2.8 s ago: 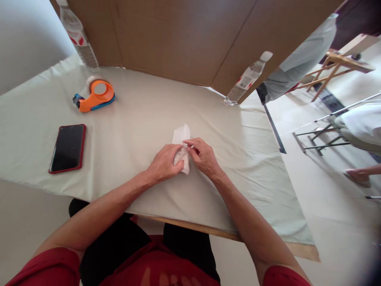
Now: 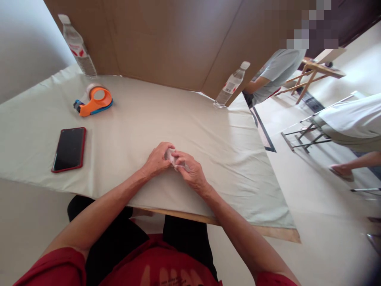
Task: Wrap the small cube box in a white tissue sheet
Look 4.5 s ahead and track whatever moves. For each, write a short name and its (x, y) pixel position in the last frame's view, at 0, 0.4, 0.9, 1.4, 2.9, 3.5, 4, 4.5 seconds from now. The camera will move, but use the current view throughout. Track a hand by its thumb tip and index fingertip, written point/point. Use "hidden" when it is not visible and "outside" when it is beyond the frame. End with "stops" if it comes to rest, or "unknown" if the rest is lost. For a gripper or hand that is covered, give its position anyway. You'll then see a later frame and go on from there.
small cream cube box with red logo: hidden hidden (170, 161) (169, 156) (170, 161) (169, 161) (168, 157) (167, 154)
left hand: (172, 159)/(175, 150) (167, 170)/(177, 153) (171, 155)/(169, 152) (169, 154)/(165, 153) (171, 158)/(172, 153) (171, 157)/(171, 154) (169, 152)/(168, 149) (158, 141)/(157, 137)
right hand: (177, 165)/(176, 167) (175, 167)/(174, 167) (171, 154)/(173, 152) (169, 158)/(169, 143) (173, 150)/(170, 153) (173, 153)/(170, 157) (171, 156)/(171, 145) (181, 144)/(180, 140)

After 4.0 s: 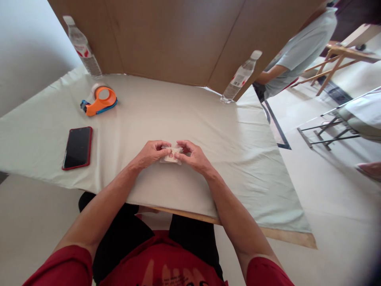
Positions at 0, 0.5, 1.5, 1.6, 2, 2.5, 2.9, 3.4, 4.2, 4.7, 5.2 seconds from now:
left hand: (172, 150)/(172, 147) (162, 139)/(160, 136) (169, 160)/(173, 139) (168, 161)/(174, 139) (171, 163)/(176, 140) (172, 165)/(178, 141) (171, 162)/(176, 140) (172, 162)/(179, 138) (176, 159)/(175, 158) (173, 154)/(174, 152) (169, 149)/(172, 140)
right hand: (175, 155)/(174, 144) (185, 143)/(184, 138) (178, 156)/(177, 145) (177, 156)/(177, 149) (178, 154)/(178, 155) (186, 142)/(182, 147) (177, 152)/(177, 151) (185, 142)/(185, 146) (188, 139)/(183, 143) (184, 142)/(187, 136) (172, 153)/(179, 139)

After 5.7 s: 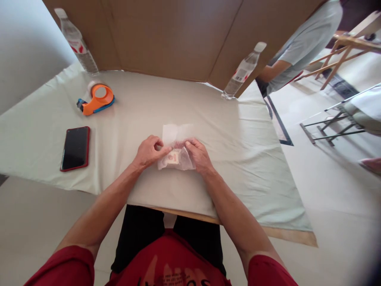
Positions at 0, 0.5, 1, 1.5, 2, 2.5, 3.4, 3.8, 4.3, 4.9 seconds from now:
white translucent tissue sheet: (177, 148) (175, 146) (171, 144) (172, 158) (173, 158) (172, 157) (175, 154) stops
small cream cube box with red logo: (173, 157) (173, 157) (173, 157) (173, 157) (213, 136) (220, 141) (220, 141) (220, 141) (220, 141) (187, 142)
left hand: (169, 148)/(162, 149) (154, 141)/(152, 144) (152, 136)/(152, 132) (158, 151)/(166, 142) (158, 153)/(166, 146) (152, 143)/(151, 139) (153, 146)/(158, 138) (149, 143)/(154, 140) (150, 140)/(150, 133) (161, 156)/(167, 146)
right hand: (184, 143)/(183, 144) (198, 138)/(201, 134) (183, 149)/(181, 145) (180, 154)/(181, 152) (207, 140)/(211, 130) (192, 145)/(195, 137) (193, 143)/(196, 132) (194, 142)/(197, 131) (211, 138)/(219, 122) (183, 147)/(187, 131)

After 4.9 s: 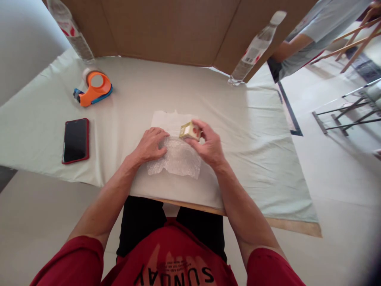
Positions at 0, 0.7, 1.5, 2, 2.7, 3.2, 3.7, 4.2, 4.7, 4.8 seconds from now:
white translucent tissue sheet: (174, 145) (174, 145) (174, 145) (175, 141) (175, 133) stops
small cream cube box with red logo: (189, 133) (174, 143) (175, 144) (175, 144) (177, 144) (176, 146) (177, 148) (174, 147) (171, 148) hidden
left hand: (163, 147)/(168, 137) (160, 148)/(169, 137) (165, 169)/(172, 156) (166, 157)/(168, 156) (174, 143)/(171, 145) (175, 144)/(168, 147) (174, 145)/(168, 147) (175, 144)/(168, 147) (160, 144)/(161, 138) (157, 142)/(157, 137)
right hand: (185, 138)/(189, 120) (180, 150)/(171, 135) (178, 150)/(172, 132) (176, 152)/(173, 133) (180, 143)/(181, 144) (181, 144)/(184, 146) (182, 142)/(183, 144) (176, 149)/(172, 149) (172, 152)/(170, 148) (172, 152)/(169, 147)

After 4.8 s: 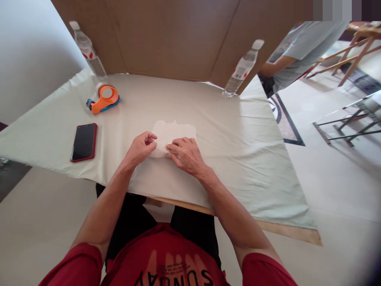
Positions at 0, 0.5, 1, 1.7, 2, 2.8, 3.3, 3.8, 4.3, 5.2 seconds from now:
white translucent tissue sheet: (173, 138) (174, 138) (173, 137) (175, 137) (174, 137) (181, 137) (181, 142) (182, 143) (179, 141) (175, 138)
left hand: (156, 144)/(156, 140) (158, 143)/(157, 145) (152, 145)/(146, 149) (162, 142)/(158, 142) (157, 144)/(156, 143) (167, 146)/(171, 142) (170, 146)/(172, 143) (174, 149)/(173, 142) (176, 149)/(173, 150) (171, 151)/(175, 144)
right hand: (169, 154)/(167, 149) (169, 152)/(163, 149) (168, 151)/(167, 151) (168, 151)/(166, 151) (168, 151)/(166, 151) (179, 153)/(172, 154) (196, 150)/(201, 142) (187, 146)/(195, 137) (181, 144)/(184, 133) (175, 154)/(175, 138)

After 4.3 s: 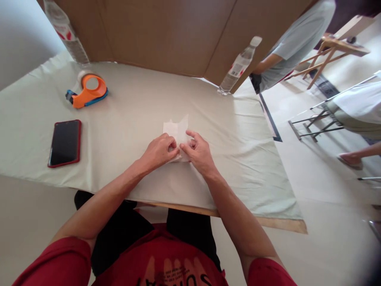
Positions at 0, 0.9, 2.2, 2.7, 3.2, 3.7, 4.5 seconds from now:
white translucent tissue sheet: (177, 140) (173, 137) (174, 140) (174, 139) (175, 138) (176, 145) (176, 148)
left hand: (176, 149)/(173, 151) (172, 152)/(174, 144) (172, 151)/(175, 148) (172, 150)/(174, 148) (172, 150)/(173, 152) (173, 149)/(173, 141) (165, 157)/(173, 143)
right hand: (182, 144)/(184, 132) (175, 155)/(174, 136) (177, 135)/(178, 135) (173, 131)/(178, 135) (173, 127)/(174, 128) (177, 141)/(177, 142) (177, 151)/(177, 144)

